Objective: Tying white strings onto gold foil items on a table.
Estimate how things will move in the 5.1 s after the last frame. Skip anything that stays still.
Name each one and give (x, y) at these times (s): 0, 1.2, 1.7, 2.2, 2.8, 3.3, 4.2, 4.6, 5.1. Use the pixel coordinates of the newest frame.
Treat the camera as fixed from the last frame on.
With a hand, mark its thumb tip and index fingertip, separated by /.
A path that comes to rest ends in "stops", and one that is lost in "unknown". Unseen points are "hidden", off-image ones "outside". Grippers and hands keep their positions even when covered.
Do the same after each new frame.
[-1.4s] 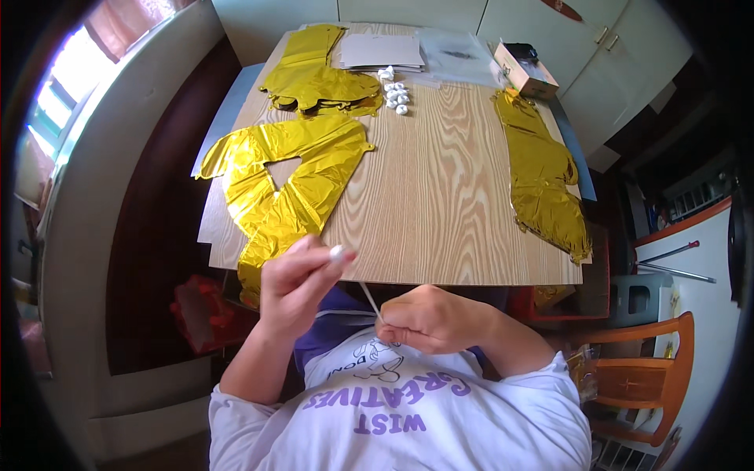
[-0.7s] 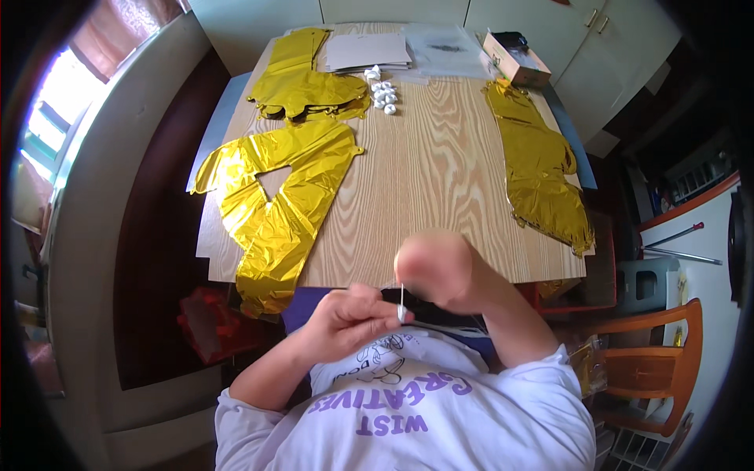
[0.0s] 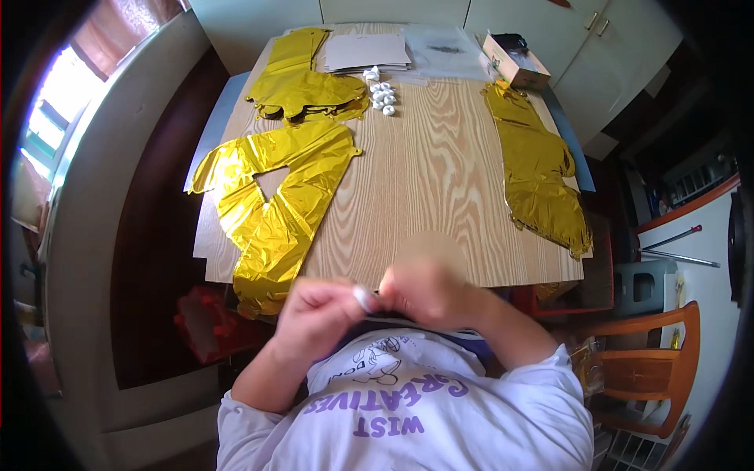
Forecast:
white ribbon coil: (364, 299) (380, 263) (407, 287) (377, 247) (384, 259) (394, 265) (370, 219) (375, 118) (370, 117)
left hand: (368, 303)/(379, 301) (372, 285)/(385, 282) (385, 296)/(396, 288) (368, 270)/(381, 265) (366, 268)/(383, 266) (382, 292)/(392, 281) (391, 259)/(400, 263) (335, 207)/(338, 184) (324, 288)/(335, 269)
right hand: (384, 297)/(393, 295) (387, 294)/(392, 291) (390, 269)/(399, 272) (383, 277)/(390, 280) (384, 261)/(386, 267) (402, 284)/(417, 274) (408, 269)/(410, 258) (393, 137)/(398, 138) (407, 143)/(412, 129)

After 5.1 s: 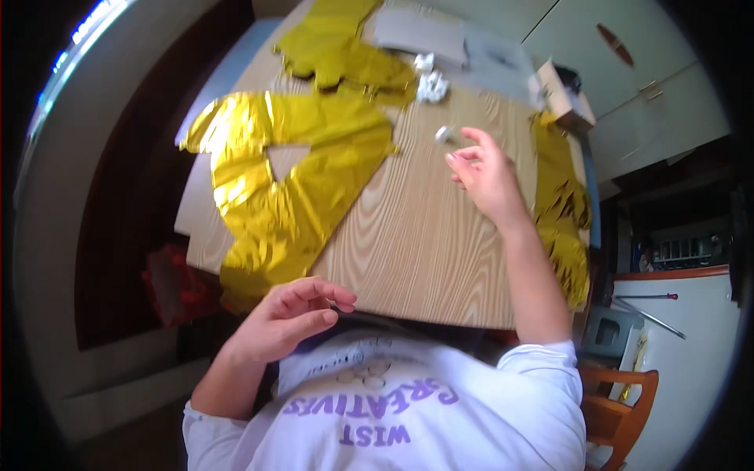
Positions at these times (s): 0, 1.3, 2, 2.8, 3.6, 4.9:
white ribbon coil: (444, 134) hidden hidden (411, 106) stops
white ribbon coil: hidden hidden (336, 314) (378, 369) (396, 379) (397, 360)
left hand: (334, 313)/(349, 292) (313, 320)/(314, 310) (323, 311)/(322, 306) (360, 378)/(368, 369) (380, 384)/(398, 359) (391, 373)/(407, 365)
right hand: (450, 157)/(457, 142) (393, 345)/(393, 337) (349, 322)/(349, 318) (378, 383)/(354, 368) (415, 382)/(415, 375) (404, 363)/(410, 355)

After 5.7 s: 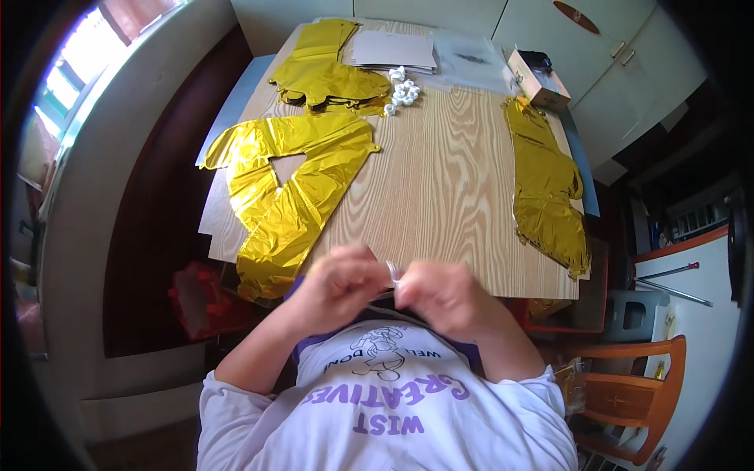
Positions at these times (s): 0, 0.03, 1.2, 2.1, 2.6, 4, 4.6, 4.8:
white ribbon coil: (394, 273) (400, 287) (412, 283) (415, 279) (428, 267) (410, 229) (402, 222) (421, 252)
left hand: (387, 293)/(398, 287) (390, 304)/(401, 299) (391, 280)/(404, 275) (403, 278)/(416, 278) (409, 265)/(420, 261) (401, 238)/(415, 231) (397, 238)/(411, 233) (412, 256)/(424, 255)
right hand: (399, 292)/(410, 291) (408, 275)/(418, 277) (415, 268)/(420, 270) (418, 248)/(424, 251) (432, 258)/(440, 261) (425, 254)/(428, 255) (415, 252)/(421, 252) (425, 238)/(430, 238)

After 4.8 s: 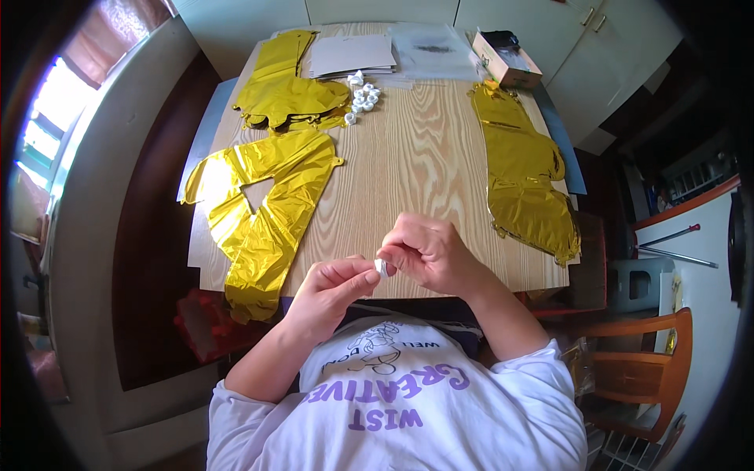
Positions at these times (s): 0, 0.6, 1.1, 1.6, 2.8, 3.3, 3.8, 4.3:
white ribbon coil: (382, 267) (389, 275) (386, 287) (382, 256) (381, 271) (376, 160) hidden hidden
left hand: (374, 273)/(386, 269) (383, 282)/(392, 284) (379, 291)/(387, 296) (372, 259)/(378, 263) (371, 271)/(380, 269) (351, 209)/(351, 189) (320, 328)/(330, 320) (316, 323)/(315, 314)
right hand: (383, 254)/(390, 252) (409, 273)/(409, 264) (396, 298)/(394, 281) (384, 268)/(390, 253) (387, 271)/(388, 262) (379, 160)/(381, 160) (379, 113)/(381, 115) (383, 327)/(385, 324)

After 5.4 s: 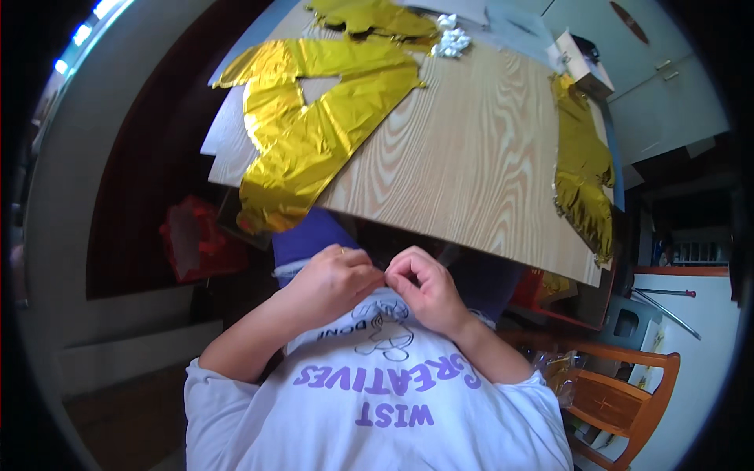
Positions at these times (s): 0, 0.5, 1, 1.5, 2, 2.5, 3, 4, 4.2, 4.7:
white ribbon coil: (385, 278) (413, 271) (410, 190) (448, 274) (421, 207) (428, 267) (459, 303) (442, 248) (469, 284) (439, 192)
left hand: (377, 289)/(379, 280) (410, 258)/(415, 250) (401, 210)/(415, 199) (413, 277)/(436, 269) (407, 259)/(431, 248) (423, 270)/(438, 263) (442, 287)/(453, 283) (449, 254)/(465, 255) (456, 282)/(466, 274) (435, 216)/(449, 211)
right hand: (391, 277)/(395, 276) (431, 256)/(392, 244) (411, 289)/(417, 280) (465, 281)/(468, 279) (441, 298)/(444, 291) (450, 272)/(452, 272) (466, 250)/(462, 256) (445, 269)/(449, 273) (478, 238)/(472, 252) (453, 275)/(452, 275)

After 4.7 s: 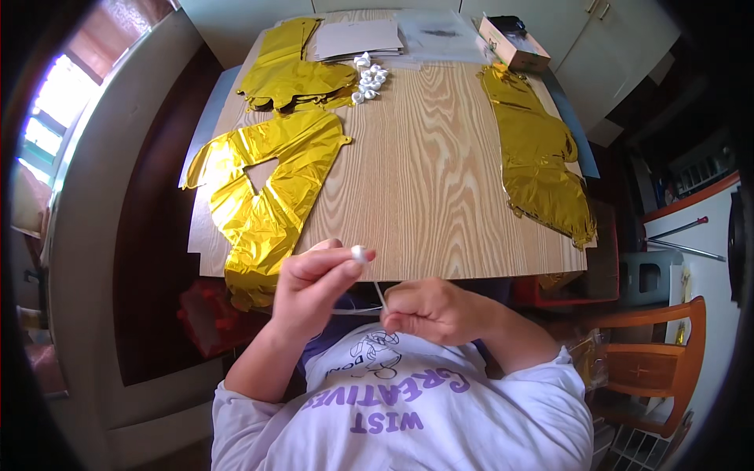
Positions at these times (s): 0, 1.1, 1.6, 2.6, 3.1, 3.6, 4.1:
white ribbon coil: (359, 253) (392, 315) (383, 278) (373, 261) (391, 283) (390, 273) (396, 301)
left hand: (361, 275)/(373, 266) (381, 318)/(395, 311) (377, 288)/(386, 284) (366, 274)/(380, 265) (381, 292)/(400, 288) (386, 297)/(390, 277) (393, 311)/(396, 304)
right hand: (389, 320)/(394, 318) (394, 282)/(400, 287) (394, 296)/(399, 302) (380, 289)/(389, 293) (399, 278)/(401, 291) (397, 291)/(410, 289) (400, 305)/(397, 287)

